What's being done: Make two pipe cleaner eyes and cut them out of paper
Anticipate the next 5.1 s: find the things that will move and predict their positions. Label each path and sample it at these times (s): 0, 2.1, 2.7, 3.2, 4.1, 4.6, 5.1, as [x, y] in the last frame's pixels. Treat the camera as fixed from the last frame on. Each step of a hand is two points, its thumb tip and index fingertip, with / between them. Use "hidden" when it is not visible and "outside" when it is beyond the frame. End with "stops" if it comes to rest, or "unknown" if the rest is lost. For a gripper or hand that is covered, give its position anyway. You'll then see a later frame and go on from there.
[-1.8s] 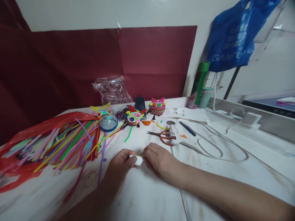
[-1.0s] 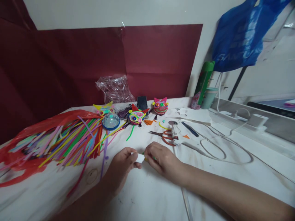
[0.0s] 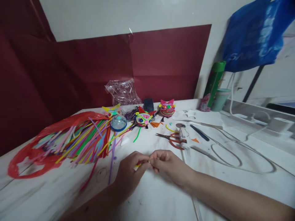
white hot glue gun: [183, 136] [192, 130] [169, 164] [169, 169] stops
left hand: [149, 163]/[152, 164] [124, 167]/[119, 171] [134, 170]/[134, 174] stops
right hand: [147, 161]/[151, 165] [191, 139]/[191, 137] [165, 170]/[166, 180] [165, 174]/[163, 181] [163, 175]/[158, 176] [164, 175]/[158, 175] [162, 174]/[157, 174]

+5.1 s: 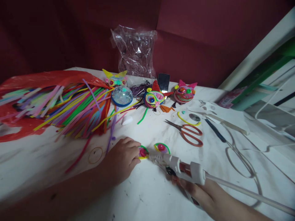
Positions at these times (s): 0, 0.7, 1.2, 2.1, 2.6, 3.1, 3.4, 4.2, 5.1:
white hot glue gun: [180, 169] [180, 169] [190, 161] [199, 127] [198, 129] [200, 128] stops
left hand: [138, 156]/[135, 163] [138, 157]/[135, 163] [138, 157]/[135, 163] [135, 140]/[135, 145] [136, 139]/[134, 139] [145, 147]/[146, 147] [145, 147]/[149, 144] [142, 149]/[149, 147] [144, 150]/[150, 149]
right hand: [180, 180]/[166, 172] [180, 180]/[166, 170] [188, 171]/[169, 173] [206, 138]/[202, 132] [205, 136]/[204, 131] [206, 135]/[203, 130] stops

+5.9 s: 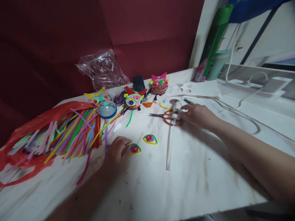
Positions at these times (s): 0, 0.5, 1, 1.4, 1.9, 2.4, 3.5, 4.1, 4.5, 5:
green and yellow pipe cleaner eye: [134, 149] [134, 149] [133, 151] [132, 153] [129, 152] [127, 153] [124, 157] stops
left hand: [129, 145]/[132, 144] [121, 143]/[126, 142] [132, 152]/[135, 150] [132, 155]/[136, 147] [133, 152]/[133, 155] [132, 149]/[128, 156] [127, 146]/[129, 142] [128, 147]/[131, 151] [126, 144]/[127, 153] [121, 143]/[119, 156]
right hand: [181, 113]/[181, 111] [177, 113]/[174, 111] [142, 149]/[140, 149] [139, 154]/[139, 152] [138, 151]/[135, 150] [135, 150]/[136, 152] [141, 145]/[139, 146] [135, 151]/[131, 157] [139, 148]/[135, 150] [141, 141]/[140, 144]

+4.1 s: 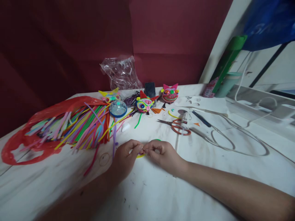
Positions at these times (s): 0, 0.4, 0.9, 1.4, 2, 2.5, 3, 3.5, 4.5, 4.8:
left hand: [140, 146]/[142, 151] [138, 142]/[138, 151] [134, 141]/[131, 152] [135, 142]/[131, 155] [141, 141]/[136, 160] [141, 142]/[143, 159] [142, 149]/[140, 155] [139, 147]/[137, 151] [142, 143]/[141, 162] [146, 146]/[143, 166]
right hand: [146, 150]/[142, 155] [149, 149]/[146, 150] [153, 142]/[151, 145] [152, 144]/[149, 147] [149, 151]/[146, 153] [147, 153]/[148, 157] [148, 152]/[140, 158] [151, 148]/[145, 150] [148, 153]/[144, 156] [145, 154]/[145, 160]

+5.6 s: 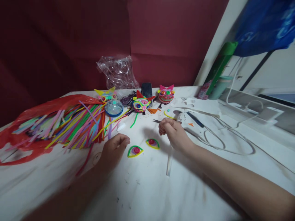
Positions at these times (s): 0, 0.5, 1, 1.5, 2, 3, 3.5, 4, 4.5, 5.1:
green and yellow pipe cleaner eye: [136, 151] [136, 151] [135, 152] [130, 156] [130, 155] [134, 153] stops
left hand: [128, 140]/[129, 143] [132, 146]/[133, 148] [133, 147]/[135, 150] [135, 153]/[138, 155] [136, 151]/[136, 156] [131, 143]/[127, 154] [133, 142]/[135, 147] [136, 146]/[136, 150] [139, 153]/[136, 158] [135, 150]/[135, 146]
right hand: [161, 125]/[162, 130] [149, 150]/[148, 155] [145, 152]/[146, 157] [139, 152]/[143, 155] [143, 152]/[141, 156] [156, 134]/[153, 132] [154, 134]/[151, 135] [145, 148]/[143, 152] [143, 152]/[141, 156] [145, 148]/[144, 152]

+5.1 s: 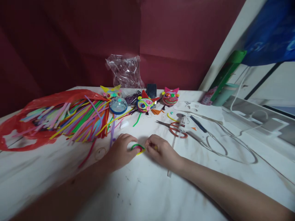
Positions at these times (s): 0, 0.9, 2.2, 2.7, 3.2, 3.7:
green and yellow pipe cleaner eye: [138, 149] [137, 152] [137, 150] [138, 151] [141, 152] [141, 144]
left hand: [137, 147]/[137, 144] [137, 154]/[140, 150] [137, 154]/[140, 148] [137, 153]/[140, 151] [136, 154]/[144, 147] [142, 148]/[140, 148]
right hand: [148, 147]/[147, 150] [142, 150]/[141, 154] [145, 150]/[140, 151] [146, 150]/[142, 153] [152, 145]/[145, 142] [149, 144]/[147, 145]

